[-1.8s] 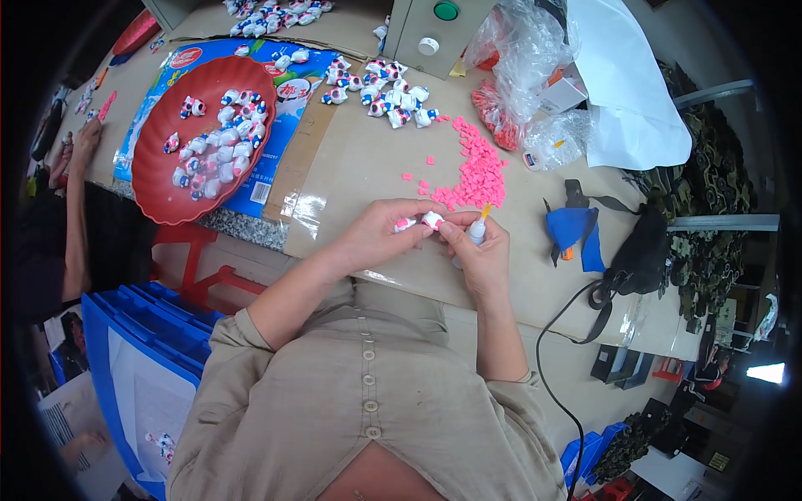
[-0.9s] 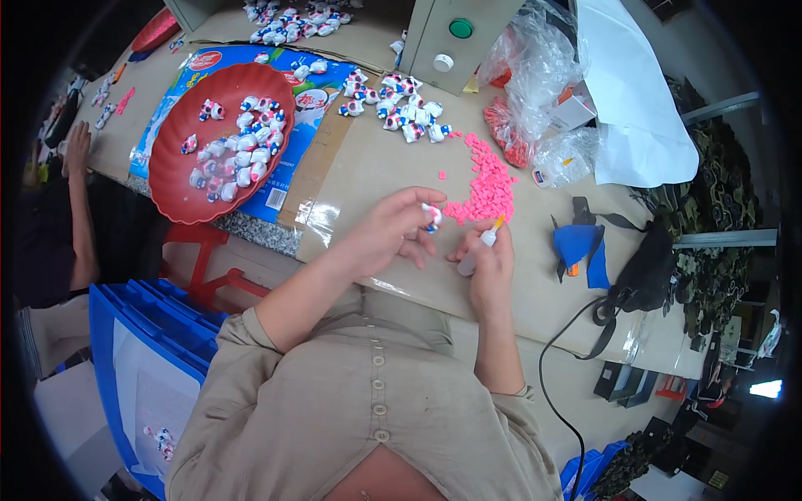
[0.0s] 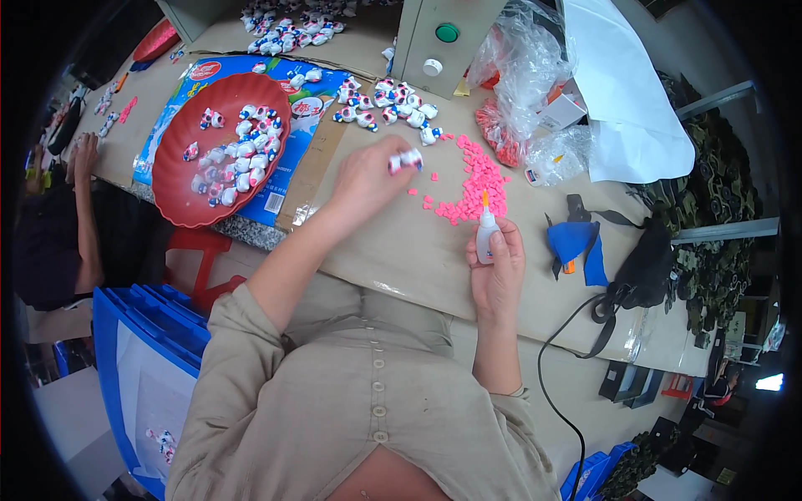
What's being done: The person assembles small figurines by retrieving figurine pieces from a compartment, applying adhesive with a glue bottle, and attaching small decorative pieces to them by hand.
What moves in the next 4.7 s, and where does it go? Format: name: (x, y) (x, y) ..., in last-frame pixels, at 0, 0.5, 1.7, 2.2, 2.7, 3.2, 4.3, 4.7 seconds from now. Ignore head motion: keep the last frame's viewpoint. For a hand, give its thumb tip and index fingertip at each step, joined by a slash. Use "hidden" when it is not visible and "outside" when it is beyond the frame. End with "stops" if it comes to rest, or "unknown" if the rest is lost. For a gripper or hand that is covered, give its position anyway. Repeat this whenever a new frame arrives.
small glue bottle with orange nozzle: (487, 235) (503, 230) (493, 247) (488, 250) (488, 249) (488, 250) (504, 231) (491, 227)
white, blue and pink figurine: (406, 162) (442, 214) (437, 218) (436, 218) (437, 219) (434, 217) (433, 215) (429, 210)
left hand: (411, 167)/(401, 155) (445, 232)/(449, 209) (436, 231)/(439, 209) (436, 232)/(439, 210) (436, 232)/(438, 210) (435, 230)/(436, 209) (431, 227)/(435, 208) (429, 225)/(433, 200)
right hand: (496, 235)/(493, 223) (511, 241)/(506, 222) (487, 250)/(498, 240) (477, 254)/(494, 245) (479, 253)/(494, 242) (475, 253)/(495, 245) (502, 235)/(514, 216) (492, 225)/(491, 207)

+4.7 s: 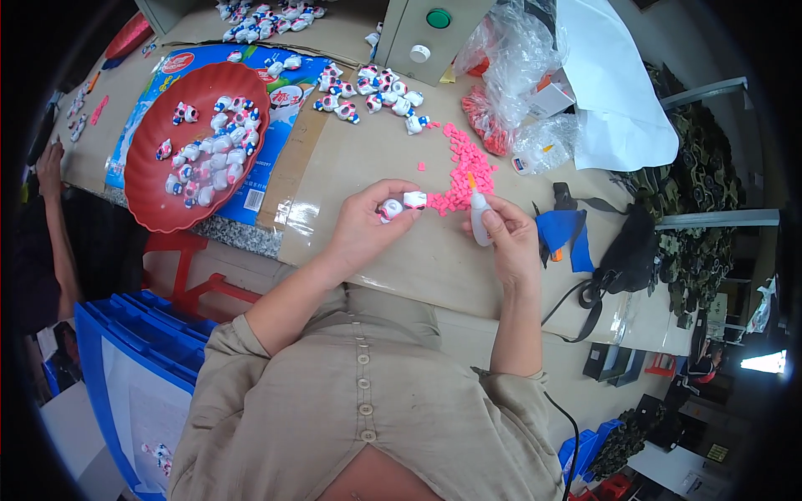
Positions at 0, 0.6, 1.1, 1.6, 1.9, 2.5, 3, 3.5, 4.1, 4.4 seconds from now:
small glue bottle with orange nozzle: (480, 217) (469, 214) (473, 230) (464, 231) (461, 234) (459, 234) (462, 228) (464, 228) (463, 229) (469, 222)
white, blue and pink figurine: (390, 209) (396, 218) (405, 228) (405, 233) (401, 232) (399, 223) (200, 135) (194, 128) hidden hidden
white, blue and pink figurine: (415, 200) (422, 210) (429, 222) (425, 228) (421, 225) (420, 221) (212, 116) (218, 105) hidden hidden
left hand: (418, 216)/(420, 191) (423, 225)/(429, 203) (426, 234)/(434, 209) (420, 240)/(434, 219) (420, 238)/(435, 218) (422, 227)/(430, 214) (227, 124)/(217, 104) (356, 119)/(341, 109) (334, 101)/(322, 84) (342, 127)/(336, 103)
right hand: (481, 215)/(479, 196) (456, 212)/(465, 206) (443, 232)/(447, 228) (434, 234)/(439, 226) (431, 232)/(436, 228) (432, 231)/(433, 226) (461, 222)/(461, 210) (478, 223)/(467, 209) (478, 223)/(466, 209) (476, 221)/(477, 209)

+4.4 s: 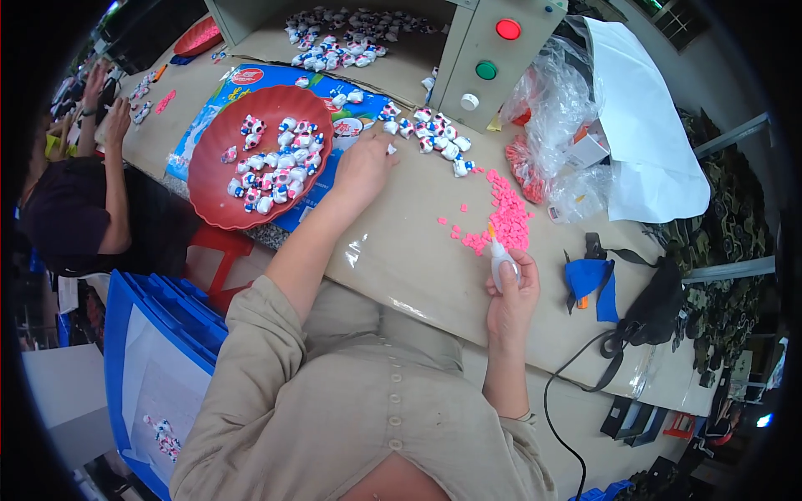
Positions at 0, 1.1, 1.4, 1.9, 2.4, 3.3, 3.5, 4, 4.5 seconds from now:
small glue bottle with orange nozzle: (503, 264) (511, 275) (510, 275) (505, 278) (508, 278) (533, 270) (524, 269) (513, 264) (506, 267)
white, blue and pink figurine: (390, 149) (460, 246) (459, 247) (458, 248) (456, 247) (452, 237) (454, 238) (457, 243) (464, 255)
left hand: (397, 164)/(393, 140) (456, 258)/(462, 237) (457, 258)/(461, 239) (458, 259)/(459, 240) (456, 256)/(456, 239) (455, 252)/(457, 231) (456, 254)/(458, 232) (458, 256)/(461, 236) (460, 268)/(467, 246)
right hand: (509, 263)/(512, 253) (509, 277)/(519, 269) (508, 277)/(518, 268) (498, 282)/(514, 272) (503, 280)/(517, 272) (533, 270)/(540, 255) (514, 264)/(520, 255) (502, 262)/(511, 257) (478, 265)/(483, 263)

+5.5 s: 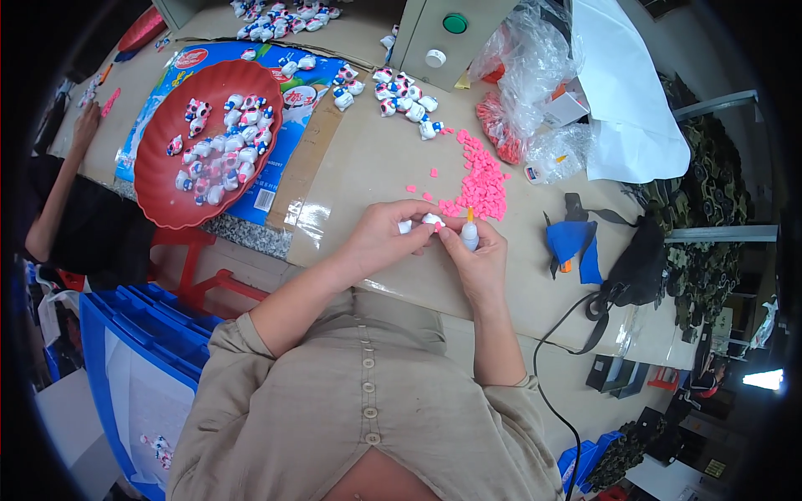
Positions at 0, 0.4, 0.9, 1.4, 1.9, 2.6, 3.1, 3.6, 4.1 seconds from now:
small glue bottle with orange nozzle: (470, 234) (468, 233) (473, 231) (497, 145) (420, 95) (488, 133) (487, 237) (489, 232) (503, 234)
white, blue and pink figurine: (432, 222) (430, 223) (230, 130) hidden hidden hidden hidden hidden hidden
bunch of white, blue and pink figurines: (405, 99) (405, 99) (405, 99) (405, 99) (397, 101) (409, 143) stops
white, blue and pink figurine: hidden hidden hidden hidden hidden (397, 173) (397, 177) (397, 197) (424, 209)
left hand: (432, 227)/(440, 216) (433, 229)/(440, 219) (242, 131)/(238, 114) (317, 68)/(292, 54) (386, 81)/(378, 71) (364, 126)/(366, 107) (400, 189)/(398, 161) (398, 211)/(401, 186) (423, 220)/(427, 189)
right hand: (445, 232)/(446, 225) (442, 231)/(444, 224) (451, 230)/(457, 216) (467, 141)/(464, 130) (408, 103)/(405, 81) (468, 134)/(464, 110) (500, 230)/(489, 217) (503, 233)/(496, 217) (516, 238)/(512, 226)

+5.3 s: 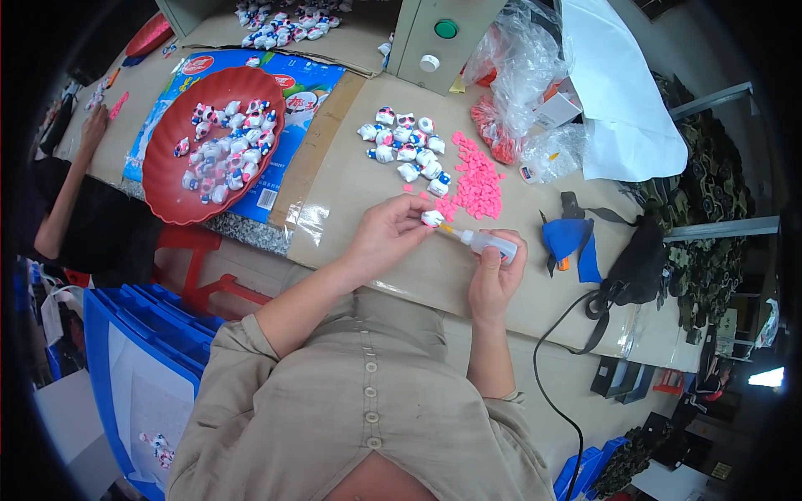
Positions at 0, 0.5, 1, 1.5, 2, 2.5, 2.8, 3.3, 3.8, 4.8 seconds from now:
small glue bottle with orange nozzle: (489, 244) (485, 245) (489, 247) (501, 249) (514, 232) (509, 243) (474, 229) (474, 227) (490, 241) (472, 244)
white, blue and pink figurine: (431, 218) (431, 218) (435, 218) (440, 217) (437, 209) (428, 207) (420, 197) (424, 203) (428, 210) (431, 228)
tiny pink decorative piece: hidden hidden hidden hidden hidden hidden hidden hidden (453, 225) (437, 232)
right hand: (491, 247)/(498, 236) (484, 251)/(495, 237) (486, 252)/(498, 239) (498, 251)/(504, 240) (514, 237)/(519, 221) (509, 241)/(511, 228) (458, 224)/(464, 218) (464, 221)/(468, 215) (461, 230)/(462, 226) (443, 233)/(443, 230)

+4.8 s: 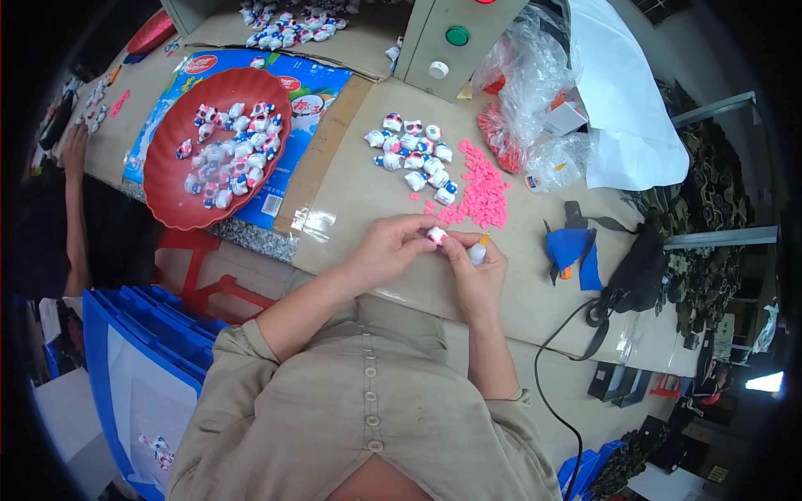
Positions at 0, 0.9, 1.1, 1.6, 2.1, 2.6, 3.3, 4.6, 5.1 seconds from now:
small glue bottle with orange nozzle: (477, 253) (476, 251) (474, 246) (479, 242) (465, 232) (500, 244) (491, 253) stops
white, blue and pink figurine: (436, 235) hidden hidden hidden (408, 241) (404, 232) stops
white, blue and pink figurine: (415, 180) (415, 180) (416, 180) (422, 200) (431, 228) (435, 220) stops
left hand: (432, 247)/(445, 228) (402, 196)/(406, 196) (420, 192)/(405, 178) (425, 193)/(420, 193) (441, 241)/(448, 228) (435, 235)/(441, 207) (430, 237)/(438, 207) (429, 236)/(432, 214) (430, 236)/(433, 213)
right hand: (449, 242)/(449, 238) (471, 246)/(475, 231) (475, 242)/(479, 230) (493, 238)/(485, 223) (484, 234)/(475, 216) (504, 246)/(510, 233) (488, 259)/(499, 244) (484, 260)/(499, 249) (482, 260)/(497, 248)

